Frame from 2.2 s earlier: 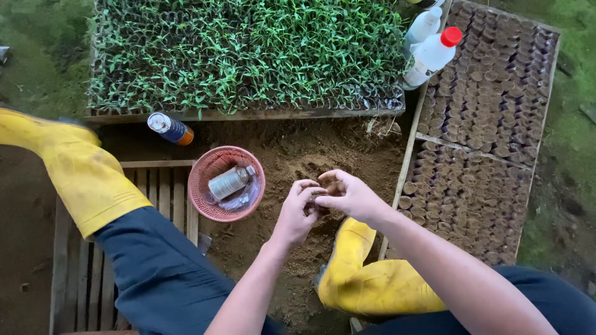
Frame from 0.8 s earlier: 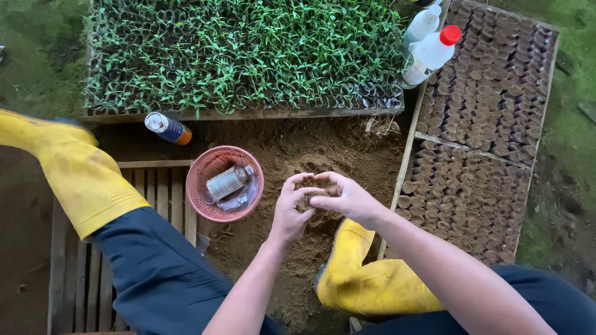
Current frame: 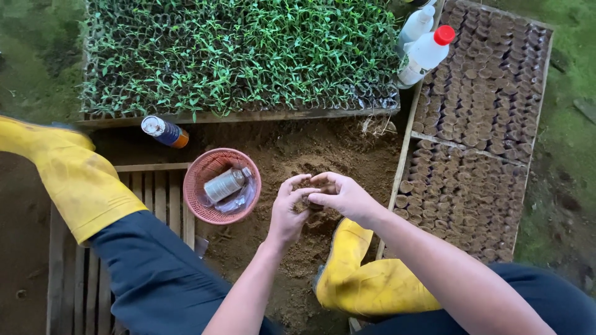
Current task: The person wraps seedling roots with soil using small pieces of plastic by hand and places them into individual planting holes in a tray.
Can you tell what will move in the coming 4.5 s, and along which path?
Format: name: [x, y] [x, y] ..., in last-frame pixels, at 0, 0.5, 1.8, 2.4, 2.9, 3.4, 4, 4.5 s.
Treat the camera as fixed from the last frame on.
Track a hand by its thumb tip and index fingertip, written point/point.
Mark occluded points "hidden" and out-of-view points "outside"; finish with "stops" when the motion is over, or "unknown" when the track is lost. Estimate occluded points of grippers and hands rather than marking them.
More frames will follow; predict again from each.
small soil-filled plastic sleeve: [306, 199] [316, 190] [423, 153] [413, 170] [411, 174] stops
left hand: [320, 207]/[318, 191] [323, 195]/[321, 181] [410, 185]/[400, 163] [422, 197]/[411, 173] [426, 191]/[413, 167] [425, 199]/[415, 173] [410, 183]/[408, 181] [357, 166]/[366, 164]
right hand: [306, 198]/[308, 182] [338, 182]/[332, 178] [439, 151]/[435, 149] [419, 168]/[417, 166] [416, 169]/[416, 168] [416, 173]/[413, 163] [414, 160]/[416, 161] [360, 169]/[362, 166]

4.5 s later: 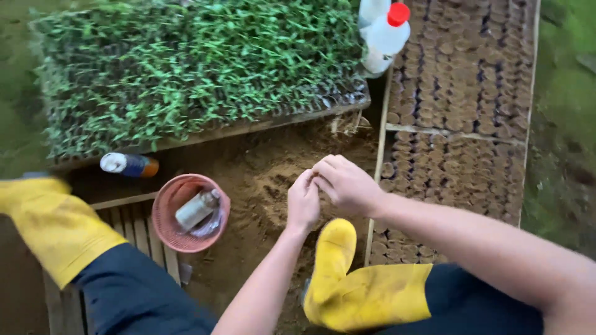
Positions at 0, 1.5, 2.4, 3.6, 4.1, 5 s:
small clear plastic sleeve: hidden [193, 222] [256, 212] [264, 214] [265, 215] [262, 208]
left hand: [316, 177]/[325, 174] [204, 218]/[199, 224] [258, 214]/[258, 214] [265, 219]/[254, 217] [260, 221]/[258, 220] [262, 218]/[268, 211]
right hand: [316, 182]/[318, 178] [240, 237]/[237, 232] [260, 221]/[259, 211] [270, 216]/[271, 212] [271, 218]/[273, 214] [291, 218]/[286, 207]

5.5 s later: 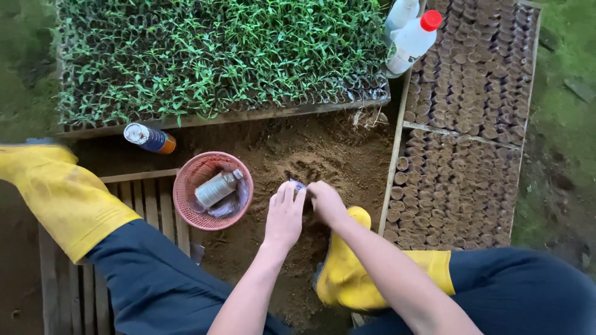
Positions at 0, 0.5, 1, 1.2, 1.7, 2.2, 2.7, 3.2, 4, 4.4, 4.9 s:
small clear plastic sleeve: [297, 185] [294, 183] [297, 185] [300, 187] [306, 193] [292, 198] [296, 196] [298, 199] [295, 201] stops
left hand: [298, 203]/[303, 190] [303, 215]/[301, 197] [303, 215]/[302, 197] [305, 215]/[305, 195] [313, 205]/[312, 201] [268, 188]/[299, 179] [271, 185]/[301, 185] [273, 186]/[303, 189] [267, 191]/[299, 186] stops
right hand: [313, 197]/[309, 197] [315, 187]/[296, 181] [310, 187]/[295, 182] [307, 186]/[301, 173] [310, 191]/[298, 187] [289, 199]/[284, 194] [298, 197]/[301, 188] [302, 202]/[305, 192] [292, 199]/[304, 182] [301, 172]/[302, 176] [309, 204]/[306, 195]

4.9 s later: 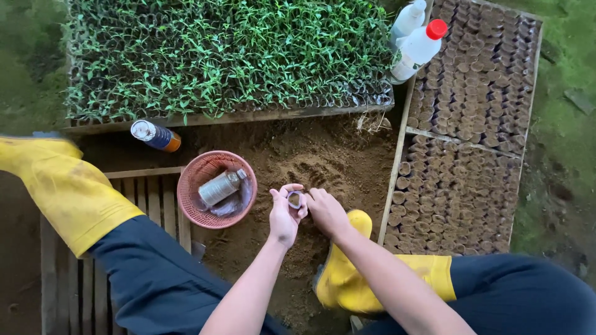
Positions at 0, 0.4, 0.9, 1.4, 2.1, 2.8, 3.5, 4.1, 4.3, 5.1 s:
left hand: [269, 189]/[299, 187] [271, 190]/[300, 190] [269, 189]/[299, 189] [270, 191]/[298, 190] [273, 191]/[302, 191] [264, 192]/[296, 190] [272, 191]/[300, 192] [320, 221]/[306, 186] [324, 218]/[310, 192] [313, 215]/[314, 203]
right hand: [311, 207]/[308, 198] [313, 200]/[311, 200] [308, 194]/[301, 189] [301, 201]/[296, 201] [294, 202]/[303, 190] [293, 202]/[306, 186] [293, 205]/[304, 184] [303, 199]/[308, 192] [302, 204]/[311, 194] [296, 208]/[308, 196]

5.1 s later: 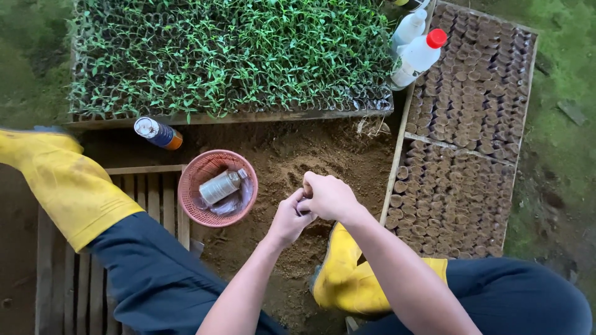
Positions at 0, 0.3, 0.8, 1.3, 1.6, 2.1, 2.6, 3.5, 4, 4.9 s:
small clear plastic sleeve: [303, 207] [298, 203] [291, 201] [292, 201] [292, 201] [290, 200] [289, 200] [285, 200] [295, 200] [305, 207]
left hand: [314, 214]/[315, 202] [310, 208]/[309, 195] [304, 199]/[297, 193] [308, 201]/[302, 191] [307, 201]/[302, 192] [304, 201]/[301, 194] [304, 200]/[299, 192] [301, 199]/[296, 192] [308, 204]/[305, 189] [316, 213]/[314, 195]
right hand: [298, 207]/[310, 195] [293, 204]/[303, 194] [315, 208]/[313, 197] [309, 210]/[309, 208] [316, 191]/[312, 190] [320, 183]/[315, 188] [313, 187]/[310, 191] [305, 200]/[303, 198] [323, 201]/[319, 196] [315, 206]/[308, 204]

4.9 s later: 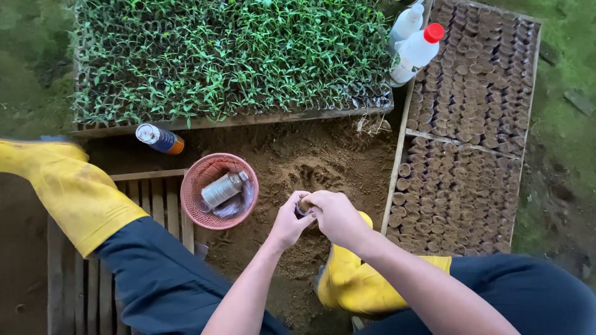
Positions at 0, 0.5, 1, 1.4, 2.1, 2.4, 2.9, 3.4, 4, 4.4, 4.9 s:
small clear plastic sleeve: [303, 208] [305, 210] [305, 212] [305, 211] [302, 208] [293, 203] [291, 201] [293, 202] [296, 204] stops
left hand: [315, 214]/[312, 197] [317, 214]/[319, 199] [319, 216]/[322, 200] [317, 216]/[319, 203] [313, 213]/[312, 203] [308, 201]/[303, 194] [303, 202]/[300, 190] [306, 204]/[301, 191] [307, 208]/[305, 193] [305, 207]/[305, 195] [309, 211]/[308, 197]
right hand: [312, 207]/[306, 206] [310, 210]/[313, 200] [305, 212]/[314, 199] [310, 209]/[315, 203] [300, 213]/[309, 201] [321, 201]/[317, 198] [308, 215]/[305, 198] [320, 196]/[313, 192] [302, 202]/[298, 202] [300, 203]/[295, 205] [294, 207]/[300, 190]

